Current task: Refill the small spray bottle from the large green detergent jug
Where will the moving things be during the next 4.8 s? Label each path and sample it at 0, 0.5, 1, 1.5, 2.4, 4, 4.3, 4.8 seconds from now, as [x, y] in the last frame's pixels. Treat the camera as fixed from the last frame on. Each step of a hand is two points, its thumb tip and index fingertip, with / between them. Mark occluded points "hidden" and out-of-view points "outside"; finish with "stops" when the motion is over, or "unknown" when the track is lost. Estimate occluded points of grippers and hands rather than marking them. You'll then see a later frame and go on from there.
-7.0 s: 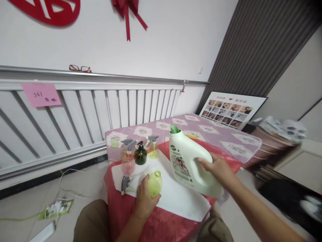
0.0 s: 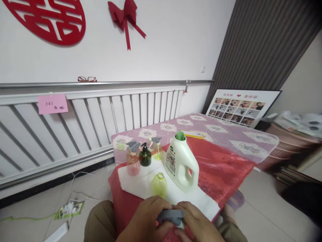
grey trigger spray head with tube: [171, 217] [201, 156] [172, 155] [163, 163] [162, 169] [159, 171] stops
left hand: [167, 223]/[173, 214] [153, 193]/[147, 176] [163, 194]/[153, 174] [162, 192]/[155, 175] [162, 192]/[156, 176] stops

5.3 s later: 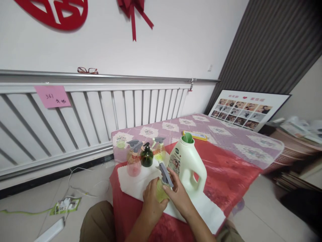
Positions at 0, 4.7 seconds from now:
grey trigger spray head with tube: [166, 175] [200, 145]
right hand: [162, 184]/[164, 171] [200, 155]/[203, 147]

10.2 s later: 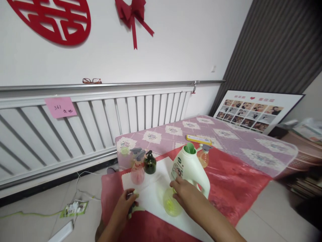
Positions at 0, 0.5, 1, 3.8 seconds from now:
small yellow spray bottle: [172, 202] [176, 210] [173, 209] [164, 204]
grey trigger spray head with tube: [131, 204] [140, 192] [138, 196] [137, 197]
left hand: [138, 191]/[136, 190] [145, 186]/[143, 187] [138, 193]/[133, 183] [164, 218]/[155, 194]
right hand: [177, 194]/[172, 190] [181, 223]/[182, 194] [172, 217]/[176, 196] unknown

